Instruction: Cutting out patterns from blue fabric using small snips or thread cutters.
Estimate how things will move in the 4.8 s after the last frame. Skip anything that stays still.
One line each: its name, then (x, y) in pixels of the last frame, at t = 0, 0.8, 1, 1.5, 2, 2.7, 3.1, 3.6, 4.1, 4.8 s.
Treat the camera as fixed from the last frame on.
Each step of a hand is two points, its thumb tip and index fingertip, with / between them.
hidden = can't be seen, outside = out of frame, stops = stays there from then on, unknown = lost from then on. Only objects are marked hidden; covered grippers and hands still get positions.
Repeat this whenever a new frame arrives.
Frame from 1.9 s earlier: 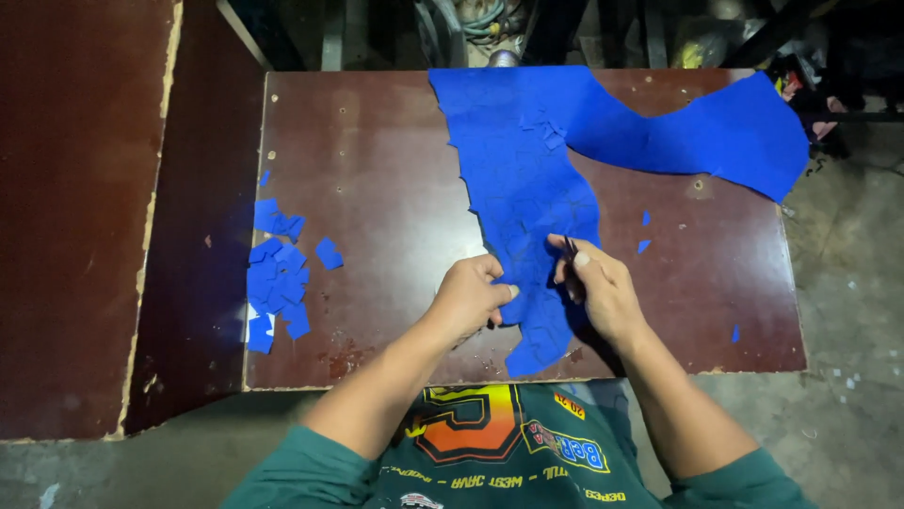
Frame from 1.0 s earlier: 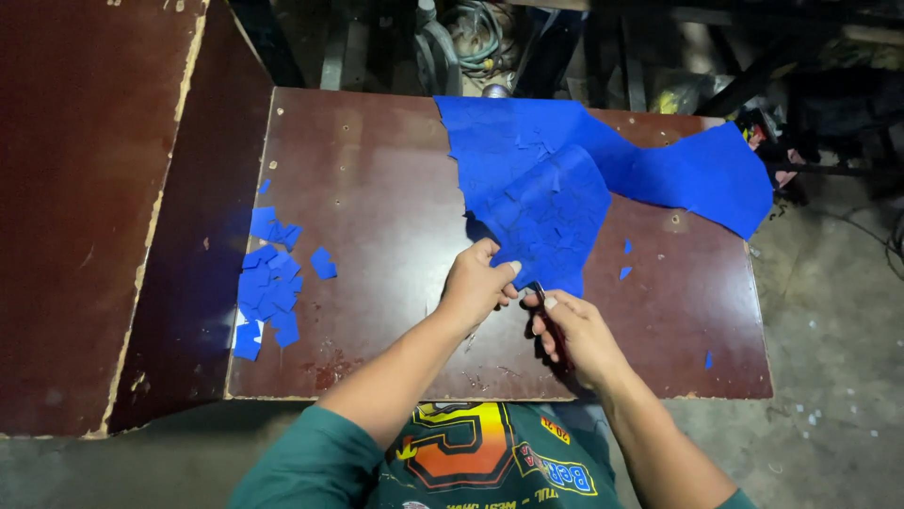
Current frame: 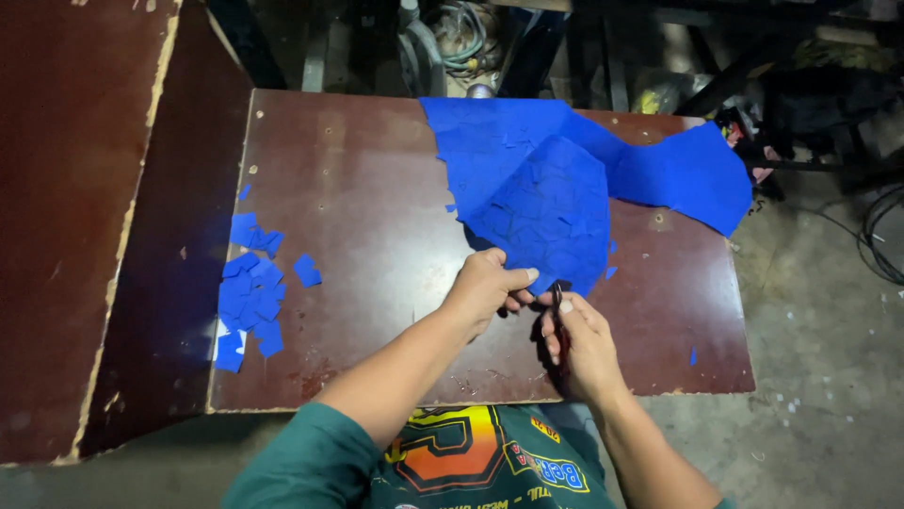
large blue fabric sheet: (544, 173) (581, 173) (581, 173) (579, 173) (580, 173) (580, 174) (579, 174) (578, 175) (579, 175) (527, 188)
small dark thread snips: (558, 312) (585, 301) (586, 302) (585, 301) (587, 300) (586, 298) (585, 296) (584, 296) (586, 297) (517, 321)
left hand: (532, 276)/(523, 277) (579, 268)/(567, 278) (578, 270)/(566, 279) (576, 270)/(566, 278) (578, 271)/(567, 281) (576, 279)/(565, 288) (576, 280)/(565, 289) (574, 282)/(563, 291) (574, 282)/(564, 290) (490, 292)/(488, 293)
right hand: (562, 304)/(541, 300) (589, 300)/(565, 298) (589, 301)/(567, 299) (588, 299)/(566, 296) (588, 299)/(567, 298) (587, 298)/(570, 302) (586, 297)/(569, 301) (584, 297)/(568, 306) (587, 298)/(567, 306) (517, 315)/(501, 333)

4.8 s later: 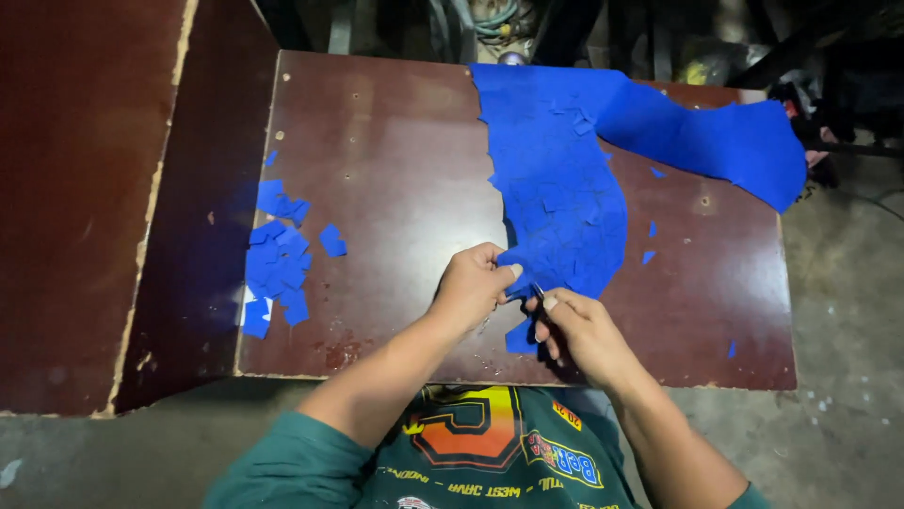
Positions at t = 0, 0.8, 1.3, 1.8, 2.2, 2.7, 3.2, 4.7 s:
small dark thread snips: (544, 304) (556, 300) (558, 299) (557, 297) (556, 295) (556, 294) (566, 325) (504, 268)
left hand: (516, 273)/(514, 274) (540, 275)/(535, 280) (543, 276)/(538, 282) (545, 281)/(538, 289) (545, 285)/(538, 293) (546, 288)/(538, 296) (532, 294)/(526, 301) (469, 236)/(473, 243)
right hand: (544, 298)/(526, 316) (558, 303)/(536, 305) (558, 303)/(539, 306) (557, 301)/(540, 305) (554, 297)/(537, 311) (554, 295)/(540, 314) (570, 319)/(551, 322) (506, 264)/(490, 274)

